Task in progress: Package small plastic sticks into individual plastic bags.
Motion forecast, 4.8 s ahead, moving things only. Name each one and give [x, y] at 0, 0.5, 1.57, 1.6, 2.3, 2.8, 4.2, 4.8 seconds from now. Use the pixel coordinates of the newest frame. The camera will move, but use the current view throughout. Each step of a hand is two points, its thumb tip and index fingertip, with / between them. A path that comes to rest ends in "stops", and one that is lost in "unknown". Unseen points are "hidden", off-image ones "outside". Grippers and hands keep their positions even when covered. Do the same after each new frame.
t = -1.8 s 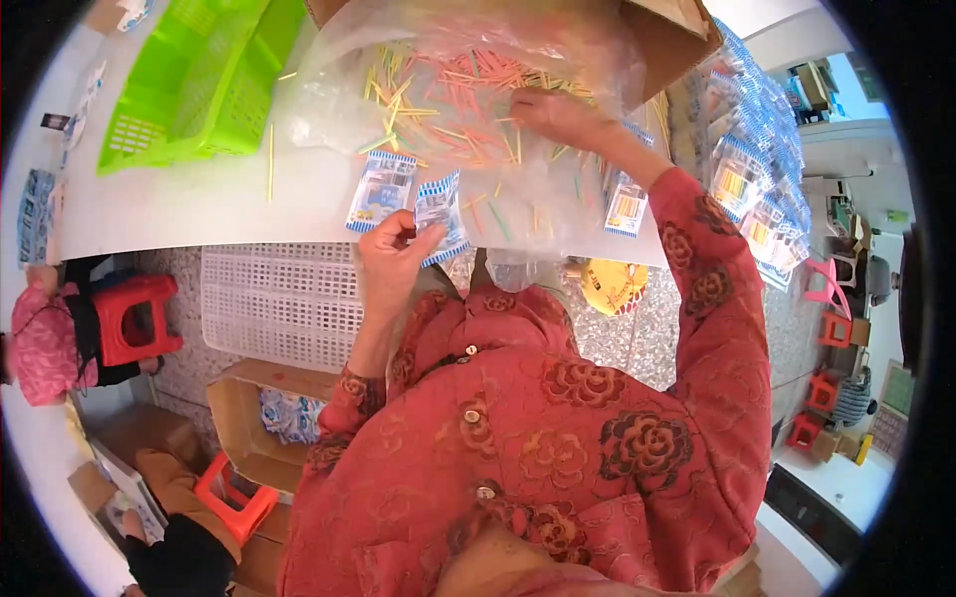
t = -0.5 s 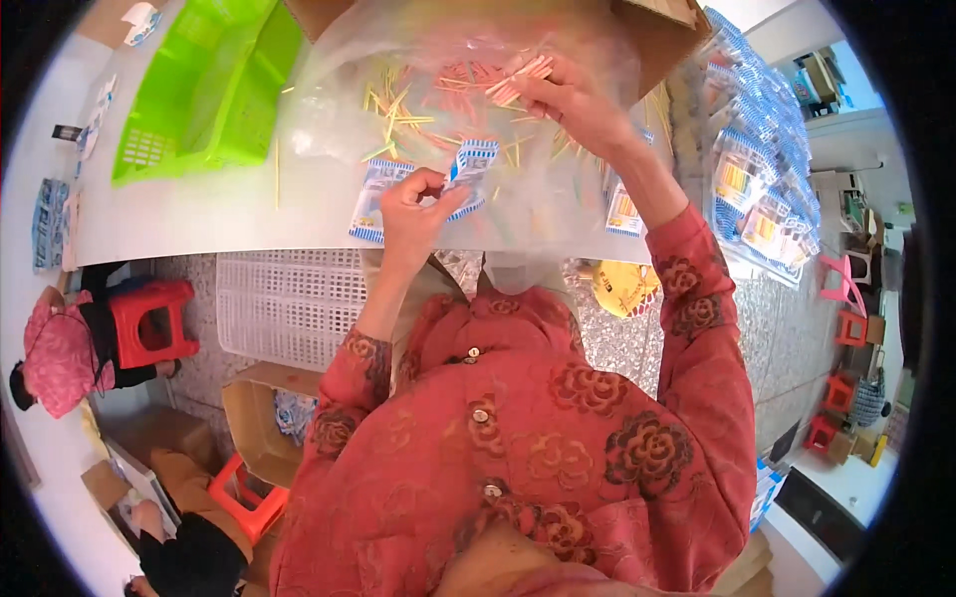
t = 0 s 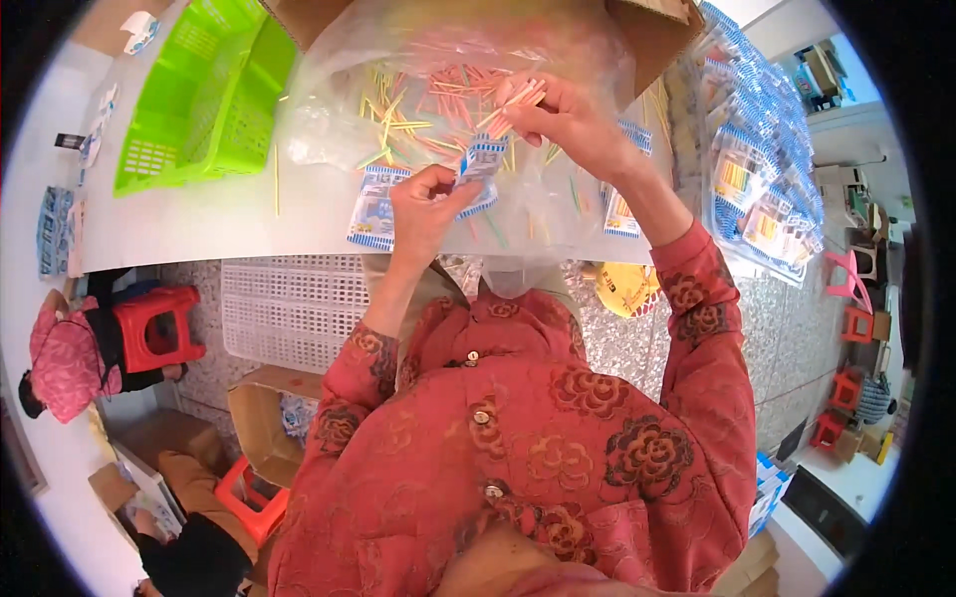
small blue-striped plastic bag: [478, 173] [479, 178] [485, 185] [486, 185] [476, 176] [473, 177] [469, 159] [451, 158]
bunch of pink plastic sticks: [512, 104] [517, 115] [518, 130] [518, 130] [510, 125] [500, 138] [473, 119] [451, 170]
left hand: [473, 186]/[466, 188] [474, 187]/[464, 189] [479, 195]/[472, 195] [479, 195]/[473, 195] [471, 193]/[462, 193] [470, 190]/[463, 187] [462, 168]/[465, 152] [428, 154]/[452, 160]
right hand: [506, 111]/[497, 112] [511, 117]/[504, 121] [504, 140]/[500, 132] [505, 142]/[500, 134] [495, 136]/[493, 127] [489, 151]/[485, 147] [503, 122]/[489, 122] [504, 135]/[488, 139]

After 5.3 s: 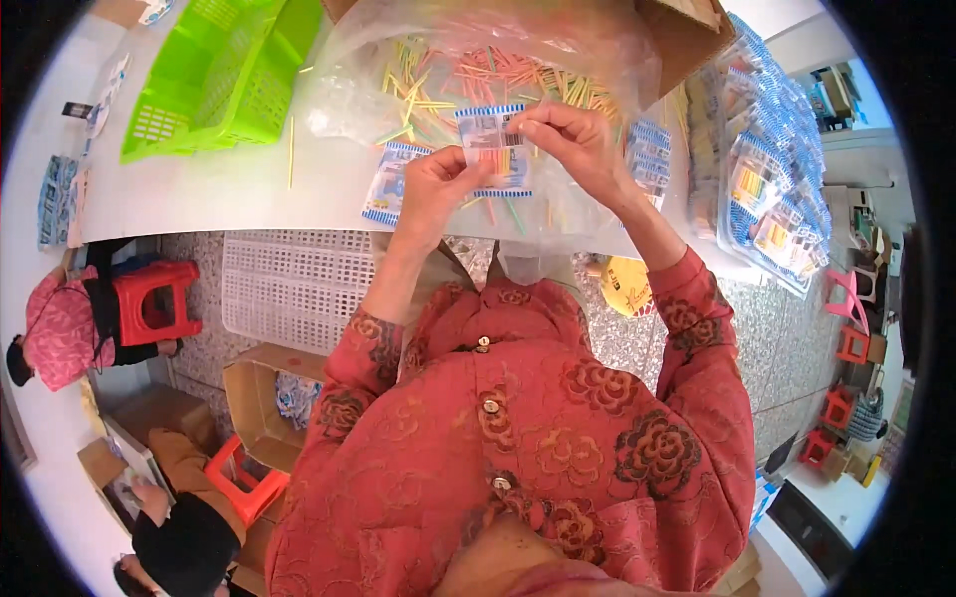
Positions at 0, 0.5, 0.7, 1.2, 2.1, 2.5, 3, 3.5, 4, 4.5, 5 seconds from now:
small blue-striped plastic bag: [494, 149] [399, 130] [401, 134] [405, 138] [392, 149] [386, 152] [390, 150] [411, 153] [438, 155] [488, 163] [494, 168]
bunch of pink plastic sticks: [494, 161] [403, 140] [406, 144] [410, 147] [399, 157] [392, 160] [396, 158] [415, 166] hidden hidden hidden
single thin plastic stick: hidden hidden [560, 242] [637, 296] hidden hidden hidden hidden hidden hidden hidden
left hand: [479, 157]/[486, 156] [396, 146]/[395, 141] [400, 150]/[399, 144] [405, 152]/[406, 145] [391, 163]/[390, 156] [385, 166]/[384, 159] [390, 168]/[389, 160] [409, 173]/[406, 167] [433, 178]/[429, 176] [473, 183]/[461, 182] [481, 185]/[469, 185]
right hand: [524, 129]/[510, 130] [534, 208]/[528, 197] [567, 240]/[563, 235] [648, 304]/[649, 297] [500, 206]/[481, 194] [465, 189]/[452, 179] [468, 186]/[455, 179] [474, 199]/[472, 191] [505, 132]/[504, 133] [513, 119]/[512, 117] [520, 123]/[515, 125]

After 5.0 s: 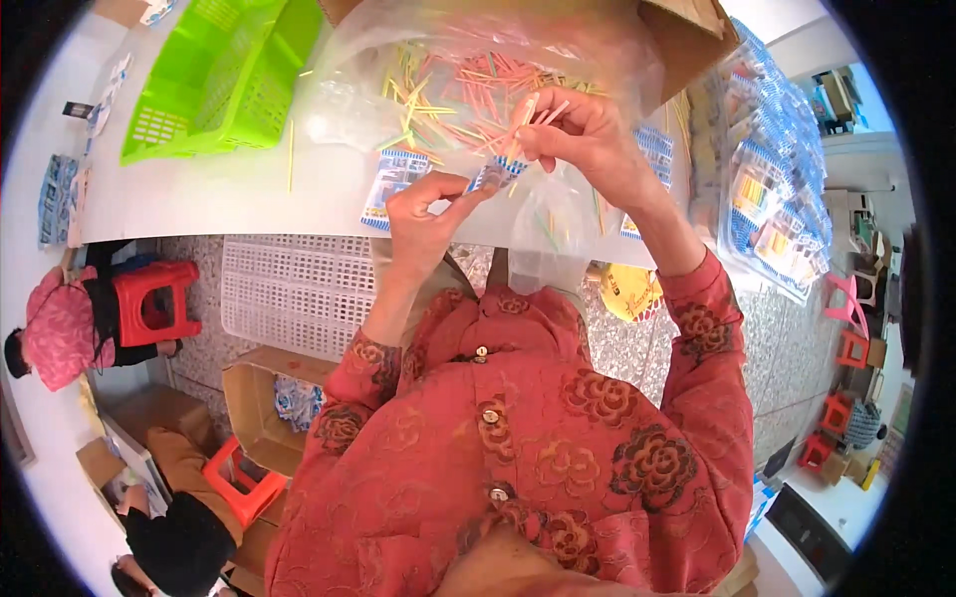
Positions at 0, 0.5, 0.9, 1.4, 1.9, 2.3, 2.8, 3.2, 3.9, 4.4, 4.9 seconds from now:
small blue-striped plastic bag: [494, 176] [520, 179] [515, 163] [519, 131] [525, 126] [529, 136] [550, 154] [573, 184] [635, 218] [636, 215] [648, 194]
a few pink plastic sticks: [532, 124] [563, 148] [545, 124] [531, 88] [544, 91] hidden hidden hidden hidden hidden hidden
left hand: [482, 193]/[469, 192] [509, 198]/[496, 196] [503, 181]/[493, 178] [512, 152]/[503, 150] [511, 148]/[507, 144] [519, 152]/[517, 145] [534, 169]/[534, 163] [553, 195]/[555, 183] [598, 239]/[605, 221] [524, 200]/[527, 186] [388, 197]/[360, 181]
right hand: [521, 132]/[515, 134] [547, 159]/[546, 151] [530, 139]/[529, 135] [541, 97]/[516, 85] [543, 97]/[526, 89] [567, 95]/[537, 89] [585, 112]/[561, 110] [597, 166]/[590, 121] [647, 217]/[652, 204] [625, 245]/[652, 214] [639, 219]/[663, 192]

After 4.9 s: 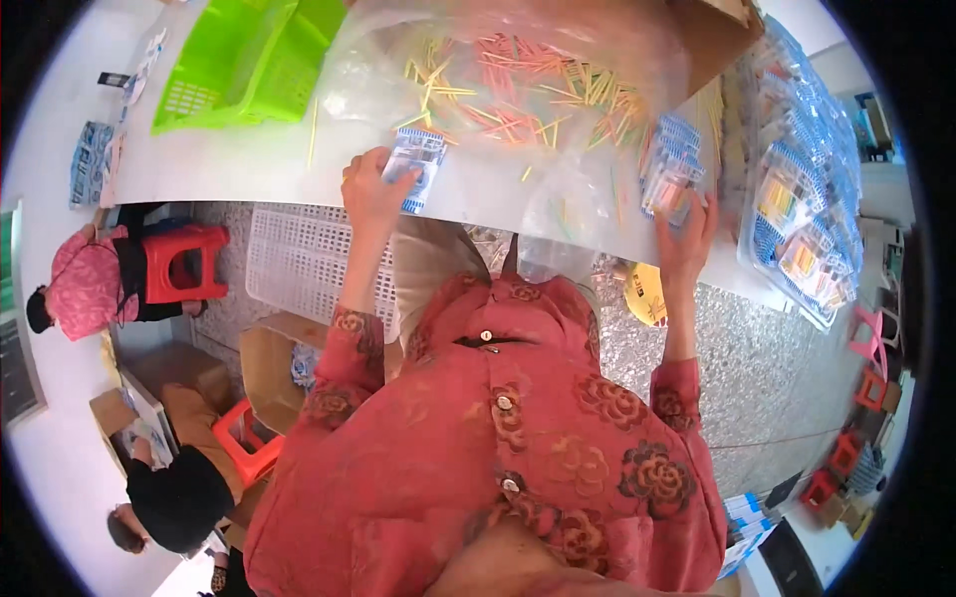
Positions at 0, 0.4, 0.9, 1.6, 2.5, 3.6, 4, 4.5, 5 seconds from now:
small blue-striped plastic bag: [414, 167] [403, 161] [481, 180] [476, 171] [469, 164] [491, 181] [497, 183] [469, 168] [460, 182]
large clear plastic liner bag: [508, 72] [508, 72] [508, 72] [508, 72] [508, 72] [508, 72] [508, 72] [508, 72] [506, 40]
left hand: [408, 174]/[381, 156] [387, 154]/[376, 153] [456, 181]/[457, 179] [477, 190]/[458, 193] [477, 183]/[453, 189] [474, 189]/[463, 193] [494, 193]/[488, 183] [469, 183]/[462, 180] [460, 191]/[452, 192]
right hand: [662, 217]/[688, 191] [669, 219]/[691, 192] [493, 165]/[491, 141] [502, 172]/[491, 123] [494, 176]/[488, 146] [497, 197]/[502, 176] [502, 194]/[509, 188] [503, 120]/[500, 108] outside

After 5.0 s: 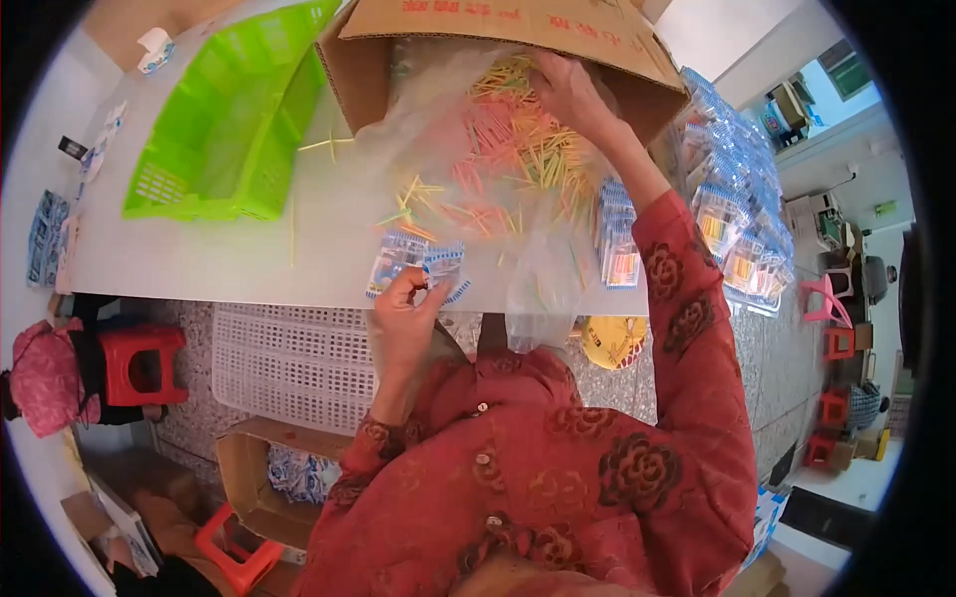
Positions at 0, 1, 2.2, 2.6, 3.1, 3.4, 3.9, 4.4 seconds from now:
small blue-striped plastic bag: [444, 275] [470, 288] [477, 285] [460, 261] [480, 237] [490, 237] stops
bunch of yellow plastic sticks: hidden hidden [544, 142] [509, 165] [539, 165] [542, 186] [522, 218] [536, 205]
large clear plastic liner bag: [471, 137] [485, 156] [478, 161] stops
left hand: [444, 283]/[437, 284] [467, 297]/[462, 295] [471, 298]/[467, 295] [457, 273]/[449, 273] [473, 250]/[465, 246] [483, 251]/[474, 246] stops
right hand: [531, 76]/[524, 58] [586, 147]/[574, 128] [549, 167]/[539, 154] [499, 183]/[504, 168] [537, 162]/[532, 158] [540, 183]/[536, 179] [535, 235]/[530, 225] [527, 215]/[525, 203]

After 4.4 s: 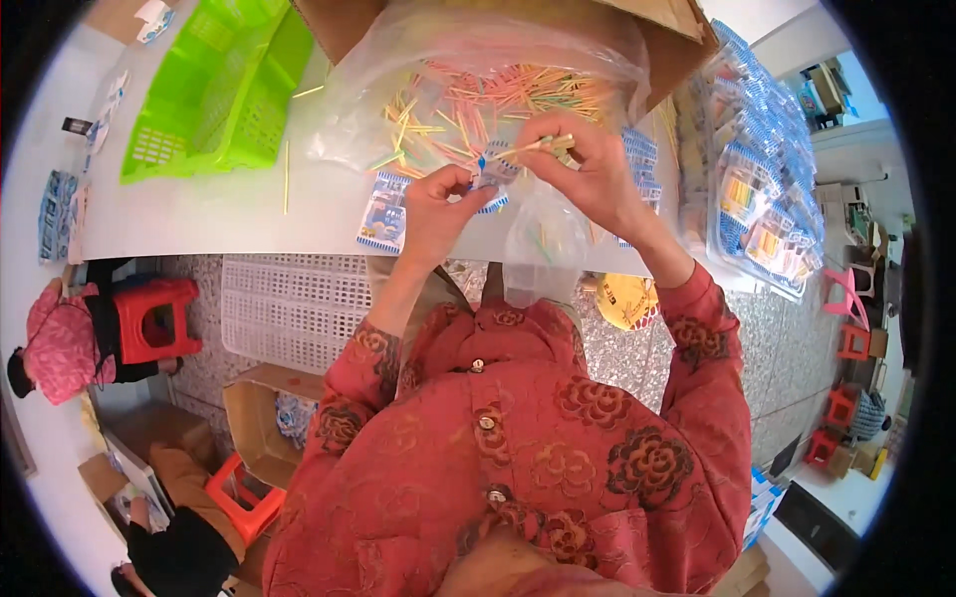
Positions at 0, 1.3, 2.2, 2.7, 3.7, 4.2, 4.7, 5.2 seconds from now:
small blue-striped plastic bag: [493, 175] [491, 169] [503, 171] [600, 204] [634, 235] stops
small blue-striped plastic bag: [385, 210] [385, 210] [385, 210] [385, 210] [391, 208] [381, 205] [470, 215] [483, 220]
bunch of yellow plastic sticks: [538, 146] hidden [497, 184] [593, 213] [633, 239] stops
left hand: [487, 194]/[483, 191] [489, 186]/[488, 176] [495, 193]/[496, 184] [502, 210]/[501, 199] [377, 208]/[361, 203] [350, 198]/[345, 199] [437, 216]/[432, 215] [467, 236]/[457, 235]
right hand: [527, 157]/[525, 144] [502, 140]/[480, 131] [525, 160]/[517, 168] [594, 206]/[587, 189] [655, 220]/[682, 196] [652, 210]/[672, 187] [482, 205]/[483, 179] [492, 224]/[488, 199]

